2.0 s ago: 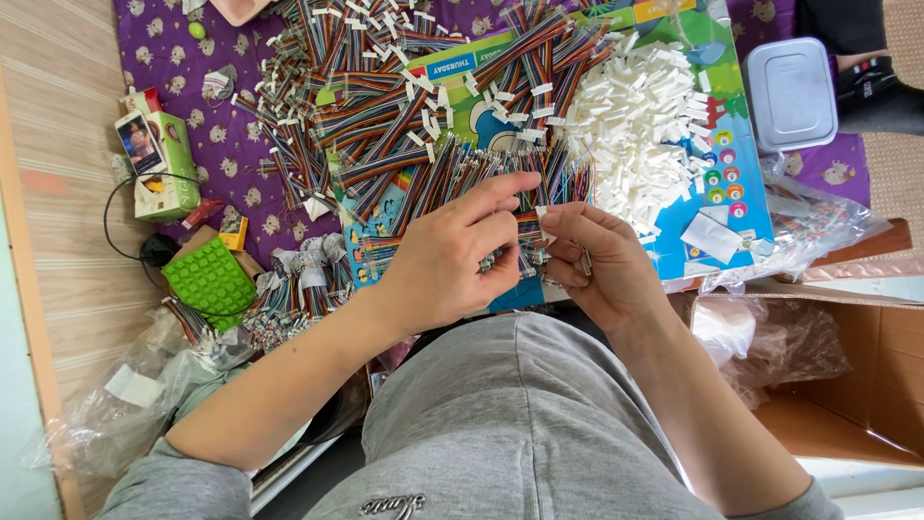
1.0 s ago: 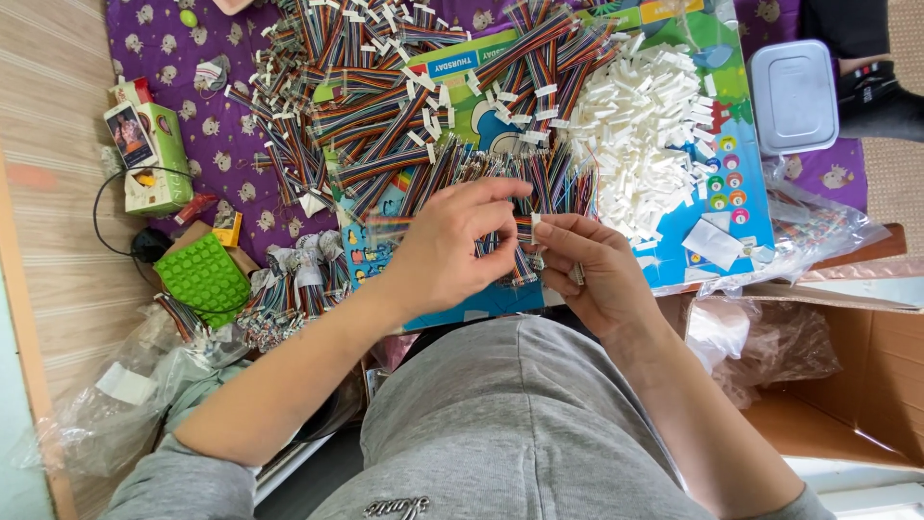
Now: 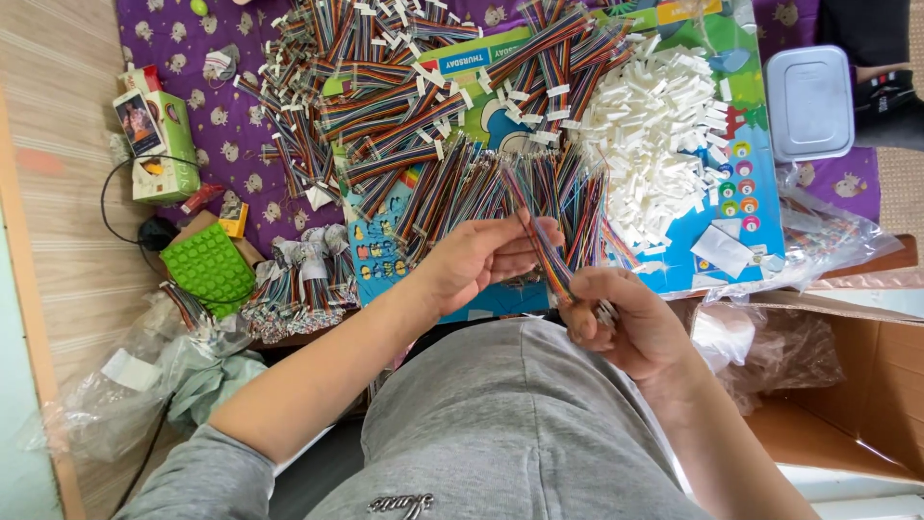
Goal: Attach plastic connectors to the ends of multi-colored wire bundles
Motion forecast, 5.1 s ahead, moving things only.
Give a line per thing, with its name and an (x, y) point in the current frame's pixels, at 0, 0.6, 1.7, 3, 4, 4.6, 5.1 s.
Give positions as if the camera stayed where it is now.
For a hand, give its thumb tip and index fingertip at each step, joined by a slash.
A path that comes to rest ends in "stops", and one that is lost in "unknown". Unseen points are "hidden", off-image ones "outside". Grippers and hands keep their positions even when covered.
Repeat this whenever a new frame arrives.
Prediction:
multi-colored wire bundle: (537, 235) (534, 196) (523, 271) (482, 260) (478, 285) (469, 281) (465, 276)
white plastic connector: hidden hidden hidden (557, 241) (559, 265) (555, 268) (552, 267)
left hand: (529, 212)/(555, 226) (555, 235)/(566, 228) (566, 245)/(568, 241) (528, 229)/(536, 235) (542, 277)/(546, 282) (533, 284)/(533, 291) (529, 280)/(535, 292)
right hand: (575, 286)/(578, 300) (541, 278)/(539, 289) (568, 191)/(544, 199) (563, 250)/(550, 193) (556, 269)/(547, 247) (568, 278)/(553, 256) (562, 280)/(551, 255)

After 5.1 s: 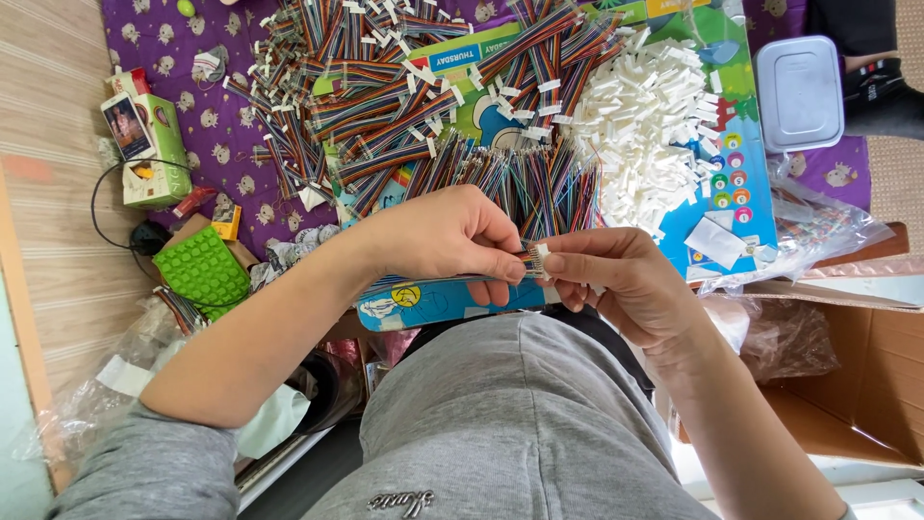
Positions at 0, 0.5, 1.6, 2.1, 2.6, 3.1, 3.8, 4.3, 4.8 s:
multi-colored wire bundle: (456, 272) (455, 273) (455, 283) (448, 278) (462, 265) (454, 278) (451, 302) (451, 295) (452, 276)
left hand: (519, 274)/(526, 286) (519, 273)/(528, 284) (519, 270)/(524, 283) (510, 272)/(515, 297) (504, 225)/(507, 249) (512, 239)/(510, 253) (514, 252)/(503, 259) (520, 251)/(508, 261) (512, 254)/(501, 274)
right hand: (553, 273)/(542, 249) (551, 268)/(542, 247) (535, 263)/(534, 248) (532, 274)/(527, 260) (534, 254)/(535, 241) (544, 259)/(538, 244) (547, 271)/(538, 256) (540, 267)/(534, 249) (530, 254)/(531, 241)

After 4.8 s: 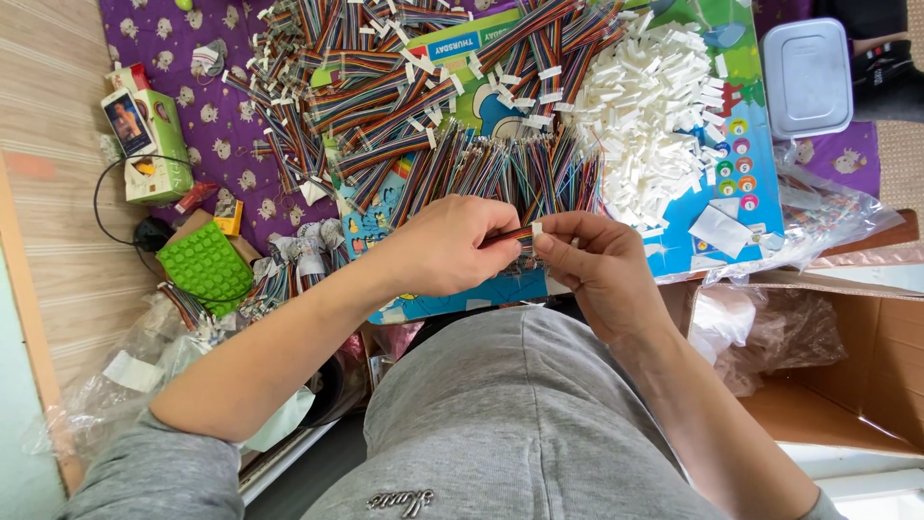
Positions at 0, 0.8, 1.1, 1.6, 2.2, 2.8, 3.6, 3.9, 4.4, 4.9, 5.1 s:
multi-colored wire bundle: hidden hidden hidden (479, 200) (583, 210) (532, 185) (515, 266) (510, 270) (497, 276) (485, 261) (480, 263)
white plastic connector: hidden hidden hidden hidden hidden hidden hidden hidden hidden (576, 213) (552, 205)
left hand: (513, 243)/(502, 263) (435, 230)/(437, 213) (430, 229)/(450, 192) (486, 256)/(491, 240) (526, 216)/(545, 221) (554, 211)/(566, 217) (560, 240)/(561, 242) (548, 234)/(553, 233) (554, 232)/(556, 235) (532, 221)/(538, 222) (535, 227)/(539, 229)
right hand: (532, 243)/(533, 230) (566, 222)/(554, 221) (526, 234)/(513, 235) (497, 227)/(482, 242) (586, 257)/(587, 264) (546, 274)/(549, 284) (551, 181)/(539, 199) (560, 182)/(551, 210) (553, 177)/(539, 196) (573, 228)/(567, 180) (572, 205)/(546, 201)

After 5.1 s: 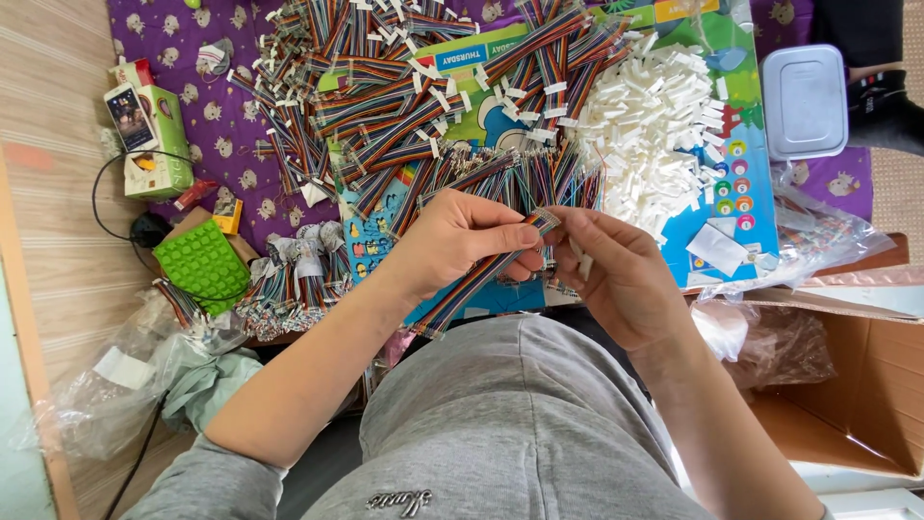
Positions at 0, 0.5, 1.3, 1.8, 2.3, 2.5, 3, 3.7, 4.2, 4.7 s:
multi-colored wire bundle: (482, 273) (490, 274) (474, 293) (457, 292) (465, 284) (461, 285) (462, 295) (457, 285) (463, 275) (407, 140)
white plastic connector: (554, 218) (554, 237) (553, 265) (549, 273) (547, 273) (543, 274) (543, 271) (531, 272) (534, 256) hidden
left hand: (538, 240)/(542, 242) (536, 236)/(543, 243) (538, 279)/(540, 286) (522, 294)/(522, 301) (525, 291)/(528, 299) (518, 286)/(525, 294) (524, 290)/(530, 301) (513, 281)/(520, 301) (514, 271)/(504, 299) (463, 167)/(458, 179)
right hand: (575, 219)/(549, 214) (565, 210)/(539, 219) (550, 271)/(545, 251) (558, 283)/(547, 269) (560, 287)/(546, 267) (555, 283)/(541, 265) (552, 279)/(545, 268) (531, 280)/(527, 267) (531, 265)/(533, 252) (533, 234)/(529, 216)

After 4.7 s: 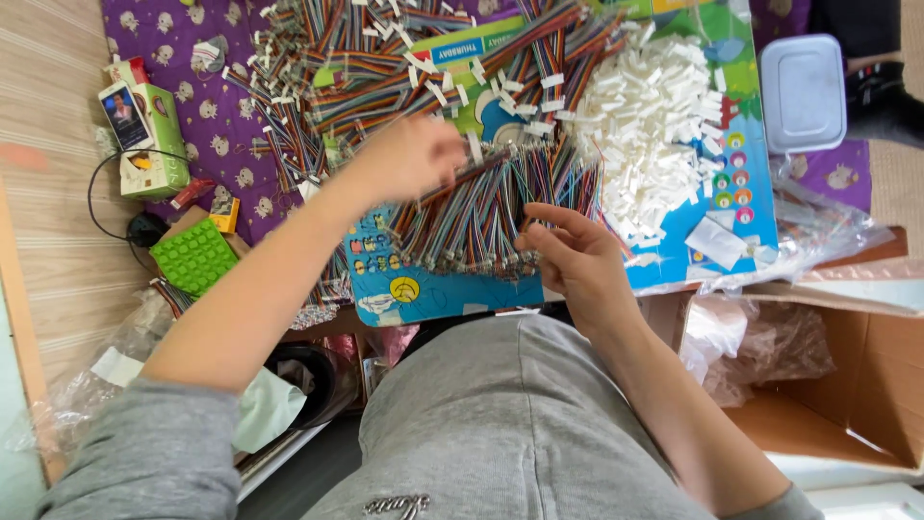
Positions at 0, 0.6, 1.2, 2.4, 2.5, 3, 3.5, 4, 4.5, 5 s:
multi-colored wire bundle: (401, 133) (386, 67) stops
multi-colored wire bundle: (465, 176) (470, 197) (520, 175) (496, 279) (497, 279) (492, 273) (470, 272) stops
left hand: (459, 162)/(454, 174) (478, 205)/(464, 206) (526, 241)/(538, 229) (546, 243)/(549, 247) (546, 240)/(546, 245) (544, 237)/(543, 242) (535, 261)/(539, 267) (527, 278)/(527, 282) (531, 277)/(536, 283) (529, 280)/(534, 286)
right hand: (530, 229)/(526, 211) (504, 233)/(491, 237) (522, 253)/(517, 256) (540, 193)/(537, 219) (547, 193)/(537, 214) (561, 188)/(534, 208) (544, 247)/(539, 226) (559, 265)/(545, 244) (568, 275)/(554, 247) (562, 278)/(551, 252)

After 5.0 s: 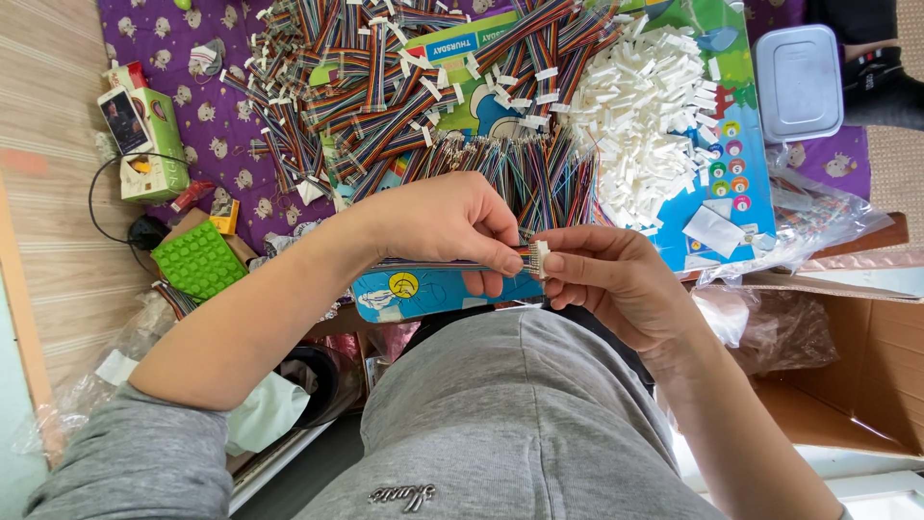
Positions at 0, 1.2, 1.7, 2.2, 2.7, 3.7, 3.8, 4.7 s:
multi-colored wire bundle: (450, 264) (452, 278) (447, 277) (446, 267) (447, 269) (428, 221) (403, 145) (381, 110)
white plastic connector: (543, 257) (540, 260) (528, 267) (532, 261) (530, 263) (506, 220) (474, 142) hidden
left hand: (517, 270)/(523, 276) (519, 272)/(523, 285) (512, 279)/(515, 290) (513, 266)/(514, 289) (511, 267)/(513, 290) (486, 216)/(481, 238) (458, 146)/(454, 163) (400, 207)/(401, 200)
right hand: (552, 268)/(540, 243) (538, 270)/(539, 253) (524, 276)/(527, 261) (533, 271)/(528, 258) (524, 273)/(523, 257) (528, 239)/(525, 223) (554, 220)/(549, 209) (660, 144)/(662, 163)

